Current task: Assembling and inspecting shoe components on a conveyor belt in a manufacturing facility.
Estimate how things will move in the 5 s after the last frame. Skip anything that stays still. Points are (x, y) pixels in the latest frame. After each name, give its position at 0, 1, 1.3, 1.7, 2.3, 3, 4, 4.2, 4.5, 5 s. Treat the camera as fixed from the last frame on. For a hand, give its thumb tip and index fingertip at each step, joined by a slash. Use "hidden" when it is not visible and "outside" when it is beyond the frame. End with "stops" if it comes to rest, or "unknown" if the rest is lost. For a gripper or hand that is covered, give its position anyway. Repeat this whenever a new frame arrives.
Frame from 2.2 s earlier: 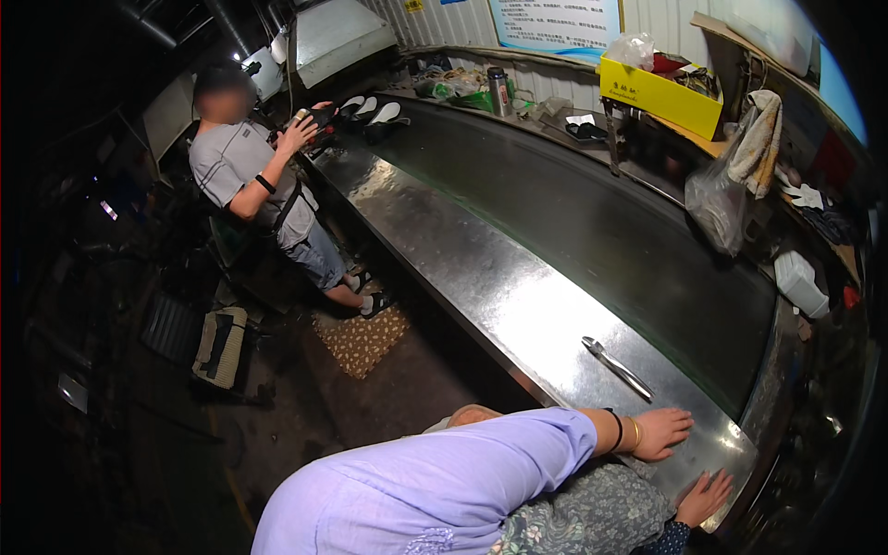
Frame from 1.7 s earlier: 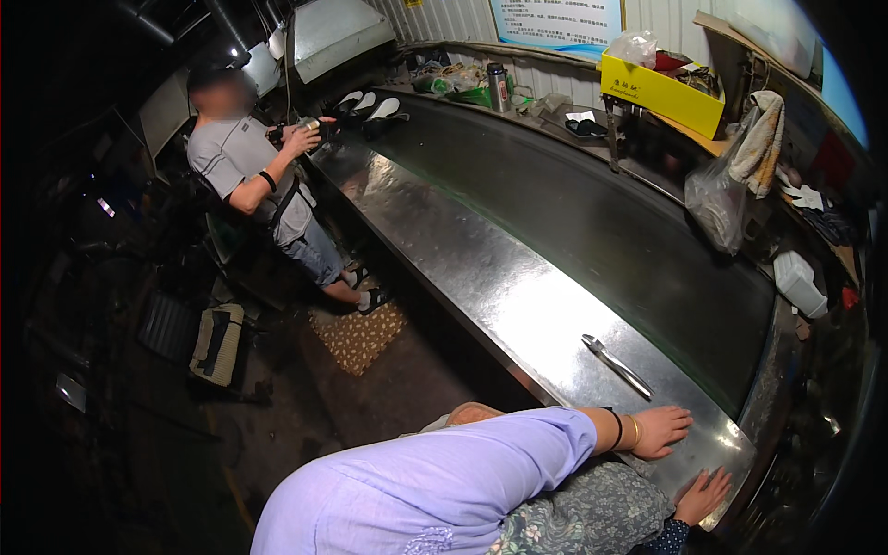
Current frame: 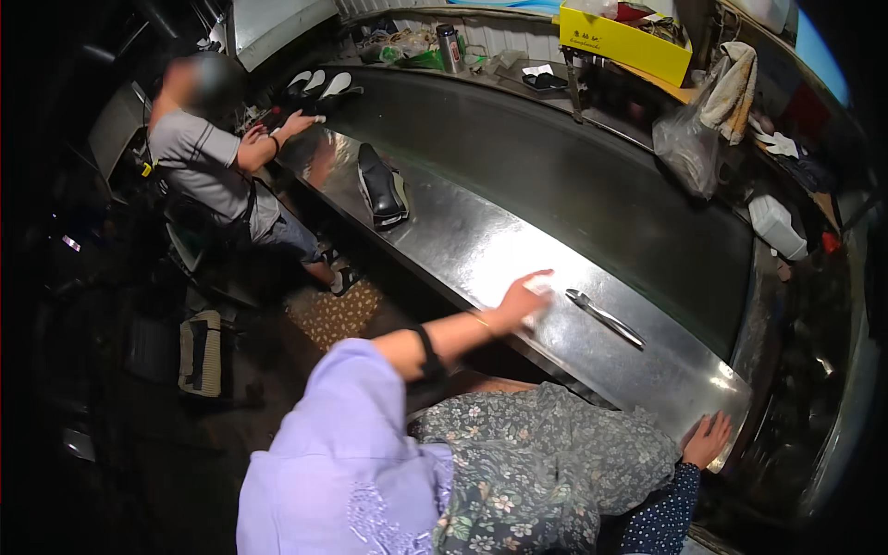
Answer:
black shoe with white insole: (382, 186) (402, 186) (400, 185) (397, 187) (596, 358) (633, 525) (604, 514) (596, 520) (605, 515) (601, 500)
left hand: (555, 302)/(557, 279) (384, 200)/(372, 177) (377, 205)/(359, 176) (374, 208)/(356, 188) (559, 393)/(563, 369) (646, 456)/(657, 463) (645, 478)/(663, 453) (644, 483)/(665, 454) (665, 448)/(676, 453) (592, 480)/(616, 451)
right hand: (709, 420)/(723, 413) (605, 527)/(609, 525) (594, 530)/(598, 528) (592, 519)/(590, 518) (699, 463)/(719, 436) (686, 522)/(700, 507) (625, 499)/(634, 502) (619, 520)/(610, 501) (610, 519)/(618, 503) (596, 507)/(622, 503)

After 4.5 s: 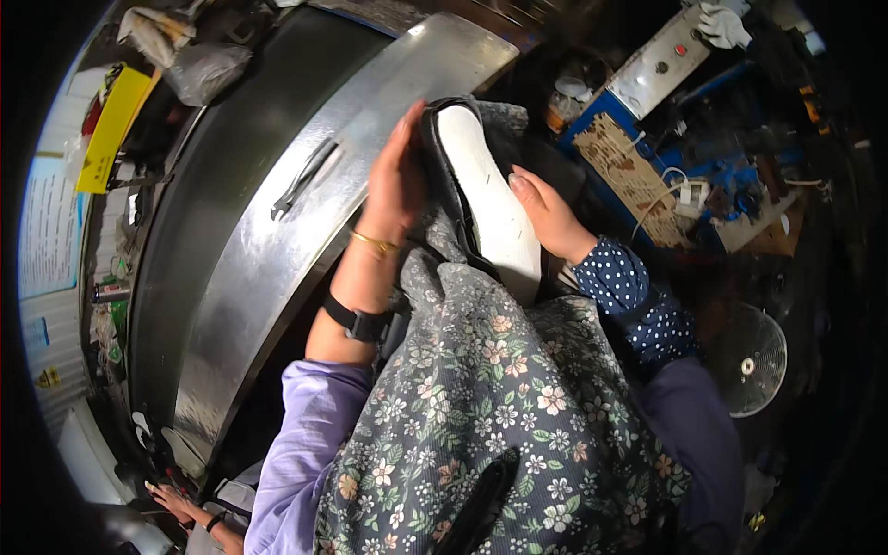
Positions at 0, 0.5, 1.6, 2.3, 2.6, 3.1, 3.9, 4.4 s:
black shoe with white insole: (480, 194) (457, 200) (452, 205) (570, 216) (559, 254) outside outside outside
left hand: (403, 122)/(431, 105) (442, 208)/(420, 178) (454, 119)/(463, 108) (587, 269)/(605, 170) (411, 120)/(392, 102) (410, 133)/(390, 115) stops
right hand: (512, 183)/(505, 171) (481, 203)/(493, 169) (469, 109)/(439, 107) (615, 145)/(563, 151) (639, 254)/(617, 249) outside (435, 76)/(433, 59) (436, 75)/(434, 60)

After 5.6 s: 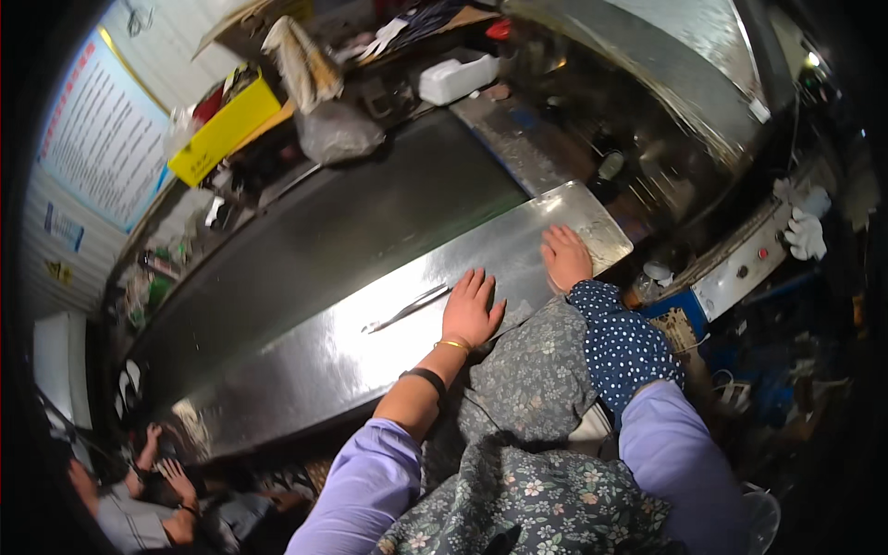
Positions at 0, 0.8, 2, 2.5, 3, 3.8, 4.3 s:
clear plastic curtain: (666, 146) (666, 146) (666, 146) (666, 146) (668, 154) (671, 161) (665, 166)
right hand: (547, 248)/(547, 234) (547, 247)/(547, 233) (543, 249)/(544, 232) (569, 276)/(570, 244) (677, 200)/(709, 206) (699, 197)/(703, 205) (666, 230)/(658, 258)

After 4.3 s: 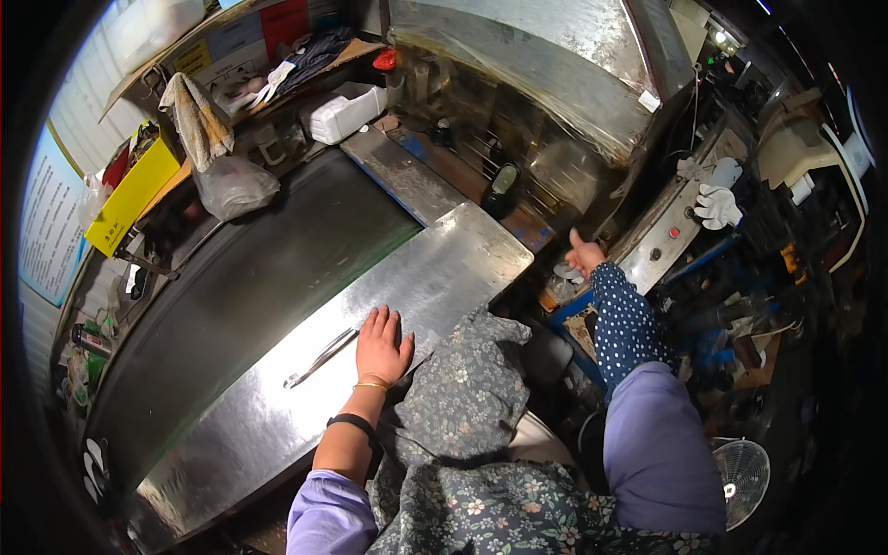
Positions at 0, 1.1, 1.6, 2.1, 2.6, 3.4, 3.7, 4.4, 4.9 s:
clear plastic curtain: (562, 169) (558, 170) (562, 170) (564, 165) (546, 138) stops
right hand: (571, 231)/(567, 259) (575, 193)/(575, 203) (569, 210)/(568, 210) (567, 211)/(566, 215) (550, 270)/(559, 260) (456, 380)/(457, 369) (461, 370)/(462, 360) (463, 260)/(460, 239) (450, 274)/(469, 243)

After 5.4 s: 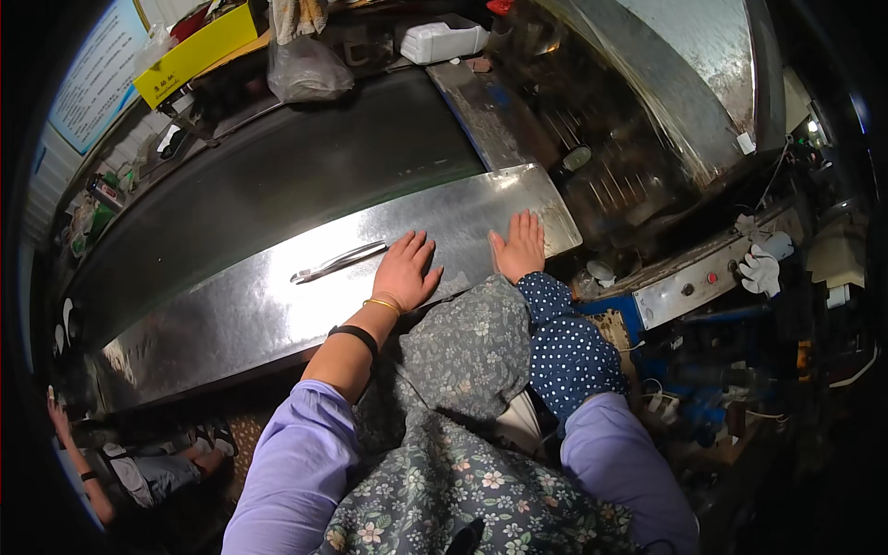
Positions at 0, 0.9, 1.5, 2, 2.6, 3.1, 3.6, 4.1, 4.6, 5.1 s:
clear cup with green straw: hidden hidden hidden hidden hidden hidden hidden (438, 47) (396, 58) (334, 159)
right hand: (494, 235)/(519, 213) (498, 234)/(520, 212) (498, 234)/(520, 211) (499, 233)/(521, 212) (502, 235)/(521, 214) (511, 248)/(530, 220) (419, 91)/(431, 85) (427, 36)/(434, 36) (390, 61)/(412, 43) (331, 196)/(348, 131)

